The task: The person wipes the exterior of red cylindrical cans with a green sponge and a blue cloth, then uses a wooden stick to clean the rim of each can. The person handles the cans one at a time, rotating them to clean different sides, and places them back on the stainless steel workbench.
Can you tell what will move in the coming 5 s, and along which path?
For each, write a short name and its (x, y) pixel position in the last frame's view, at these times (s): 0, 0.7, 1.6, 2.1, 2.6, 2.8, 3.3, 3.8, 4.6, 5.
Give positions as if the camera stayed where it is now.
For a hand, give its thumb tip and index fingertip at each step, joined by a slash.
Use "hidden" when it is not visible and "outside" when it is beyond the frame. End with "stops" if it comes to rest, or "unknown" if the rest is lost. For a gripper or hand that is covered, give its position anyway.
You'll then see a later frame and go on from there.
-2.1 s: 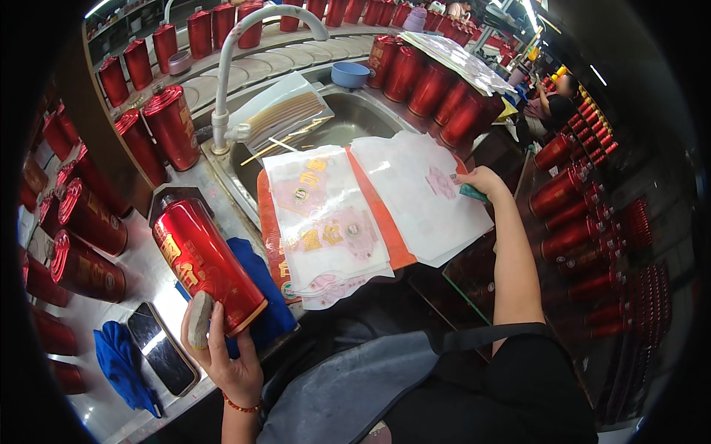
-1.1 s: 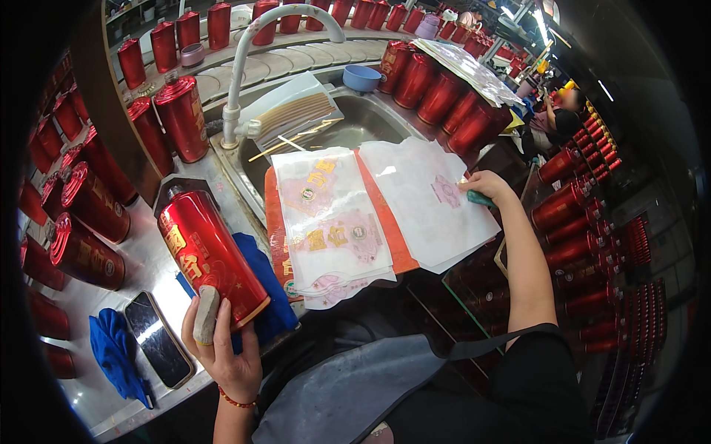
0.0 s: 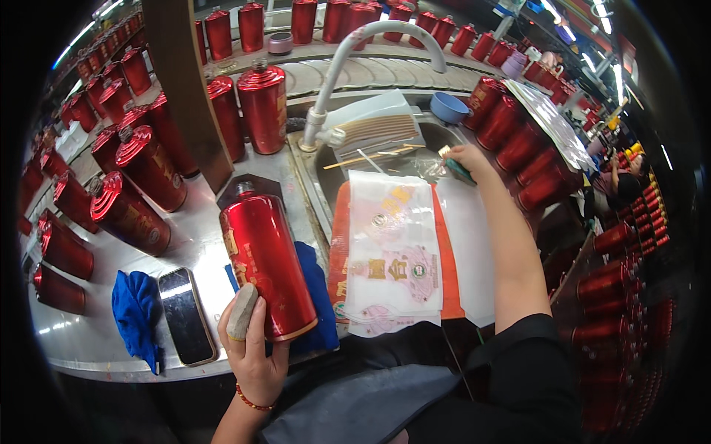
red metallic bottle: (268, 264) (273, 264) (266, 265) (266, 263) (274, 259) (276, 254) (280, 254) (270, 260) (259, 257) (271, 261)
green plastic squeegee: (459, 171) (444, 201) (507, 221) (500, 216) (464, 205) (347, 275) (347, 317) (342, 257) (325, 271) (343, 278)
small translucent pink decal: (431, 168) (383, 173) (454, 204) (473, 205) (475, 209) stops
left hand: (279, 330)/(261, 298) (299, 331)/(257, 287) (280, 349)/(223, 263) (213, 221)/(235, 215) (249, 174)/(261, 186) (247, 171)/(260, 187) (236, 177)/(254, 188) (275, 357)/(282, 347) (297, 324)/(297, 296) (290, 353)/(289, 343)
right hand: (442, 156)/(443, 160) (409, 163)/(403, 161) (476, 187)/(470, 187) (485, 197)/(487, 196) (452, 176)/(439, 175) (348, 279)/(329, 248) (356, 316)/(339, 304) (290, 233)/(286, 237) (260, 259)/(276, 225) (286, 268)/(279, 242)

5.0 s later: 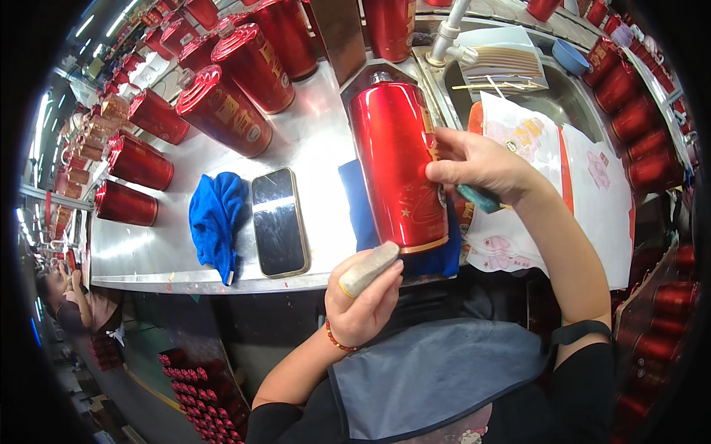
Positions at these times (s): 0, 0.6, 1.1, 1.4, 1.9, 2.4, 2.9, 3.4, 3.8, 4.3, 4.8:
red metallic bottle: (400, 164) (393, 159) (401, 165) (399, 159) (333, 167) (553, 328) (660, 321) hidden hidden hidden hidden
green plastic squeegee: (479, 196) (471, 206) (483, 214) (474, 220) (414, 142) (616, 383) (661, 336) hidden outside hidden hidden
left hand: (396, 274)/(401, 262) (406, 245)/(417, 208) (395, 277)/(407, 265) (419, 269)/(441, 253) (274, 237)/(290, 180) (406, 332)/(447, 256) (432, 300)/(458, 228) (392, 306)/(405, 231) (291, 268)/(295, 247) (277, 234)/(275, 207) (304, 211)/(298, 180)
right hand: (424, 170)/(407, 149) (413, 166)/(410, 135) (423, 186)/(407, 151) (416, 189)/(408, 152) (372, 82)/(377, 126) (638, 315)/(640, 283) (681, 312)/(683, 317) unknown

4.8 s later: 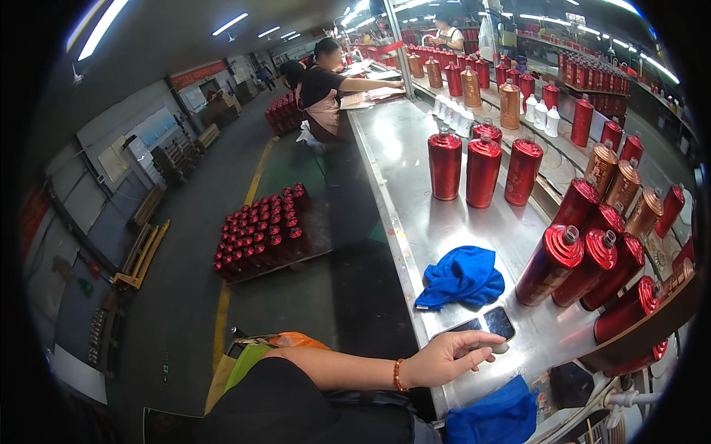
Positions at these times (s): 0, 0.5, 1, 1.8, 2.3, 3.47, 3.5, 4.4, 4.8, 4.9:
red metallic bottle: hidden hidden hidden outside (530, 441) (523, 422) (523, 422) (524, 413) stops
left hand: (486, 355)/(505, 340) (459, 299)/(479, 288) (488, 305)/(514, 277) outside/(589, 413) (555, 439)/(562, 426) outside/(536, 403) outside/(534, 403) outside/(525, 378) (446, 443)/(527, 379) outside/(528, 383)
right hand: (602, 366)/(622, 343) (575, 372)/(596, 350) (565, 388)/(589, 368) (584, 410)/(603, 395) (568, 416)/(584, 402) (556, 418)/(569, 405) (555, 419)/(569, 405) (548, 420)/(573, 403) outside outside

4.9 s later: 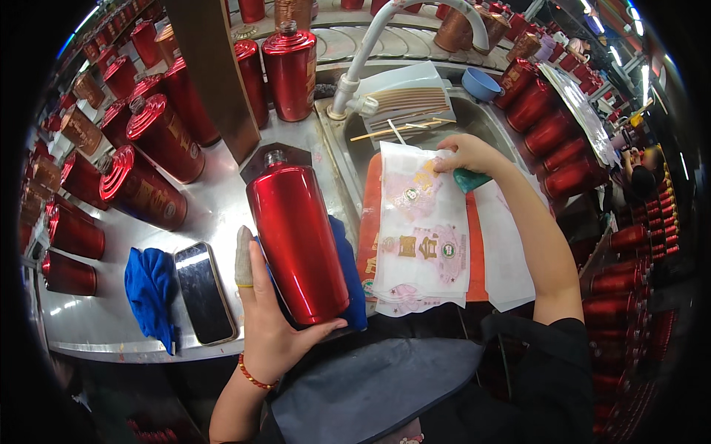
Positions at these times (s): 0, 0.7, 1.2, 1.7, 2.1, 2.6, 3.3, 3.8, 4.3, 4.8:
green plastic squeegee: (471, 179) (465, 219) (423, 275) (372, 230) (385, 228) (377, 232) (367, 226) stops
clear decal with gold characters: (418, 184) (419, 188) (334, 297) (302, 249) (302, 258) (301, 253) (299, 247) (298, 248) (293, 245) (294, 244)
left hand: (338, 322)/(255, 240) (340, 304)/(261, 232) (337, 323)/(259, 221) (329, 284)/(264, 227) (304, 276)/(270, 229) (301, 285)/(271, 237) (326, 265)/(274, 215) (296, 235)/(272, 206) (308, 234)/(273, 194) (318, 238)/(274, 196)
right hand: (436, 169)/(440, 152) (442, 169)/(429, 161) (371, 221)/(338, 220) (311, 196)/(306, 189) (317, 197)/(315, 190) (313, 197)/(313, 187) (305, 190)/(306, 181) (303, 190)/(304, 181) (297, 187)/(302, 182) (300, 181)/(302, 177)

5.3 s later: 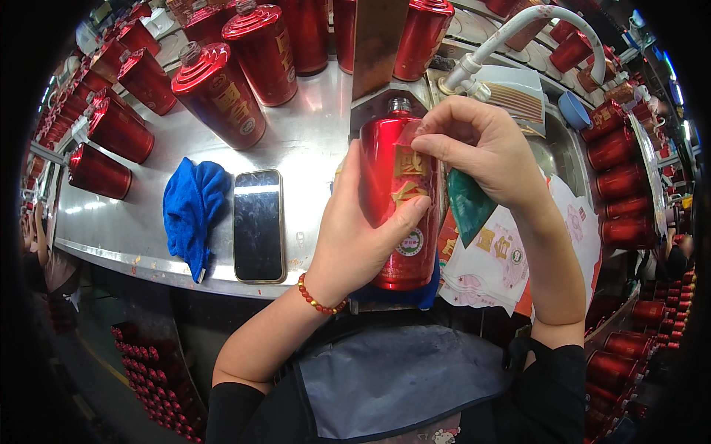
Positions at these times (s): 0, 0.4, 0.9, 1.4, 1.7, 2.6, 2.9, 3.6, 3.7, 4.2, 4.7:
green plastic squeegee: (469, 205) (484, 194) (474, 243) (465, 281) (468, 271) (468, 256) (469, 252) (470, 232) (467, 234) (466, 233) (474, 211)
left hand: (425, 203)/(382, 144) (394, 182)/(365, 149) (395, 190)/(375, 147) (395, 244)/(357, 179) (393, 241)/(363, 180) (423, 211)/(369, 147) (422, 210)/(371, 146) (386, 157)/(364, 129) (395, 158)/(367, 128) (396, 157)/(368, 125) (385, 127)/(386, 118)
right hand: (421, 140)/(420, 137) (446, 128)/(444, 110) (435, 189)/(425, 158) (421, 237)/(420, 183) (427, 223)/(419, 183) (430, 198)/(422, 163) (436, 195)/(422, 165) (429, 167)/(423, 147) (425, 166)/(421, 145) (424, 164)/(421, 139) (425, 144)/(431, 115)

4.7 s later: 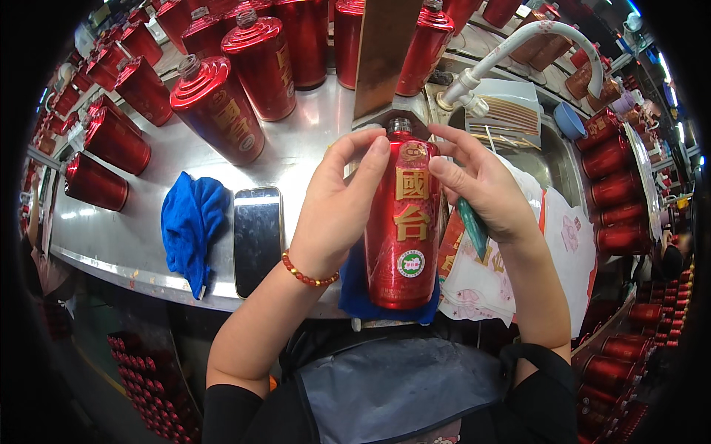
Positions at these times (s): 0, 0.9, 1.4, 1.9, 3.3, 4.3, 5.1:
green plastic squeegee: (472, 228) (464, 230) (466, 214) (455, 139) (451, 127) (448, 241) (510, 243)
clear decal with gold characters: (411, 221) (409, 221) (410, 222) (409, 223) (409, 223) (398, 215) (411, 208)
left hand: (386, 147)/(386, 136) (398, 159)/(386, 136) (405, 157)/(390, 136) (413, 167)/(386, 141) (414, 268)/(356, 170) (357, 244)/(346, 199) (369, 233)/(372, 198)
right hand: (426, 164)/(430, 132) (419, 171)/(424, 132) (421, 155)/(423, 128) (450, 130)/(440, 107) (444, 150)/(436, 129) (451, 223)/(450, 215) (506, 242)/(507, 220)

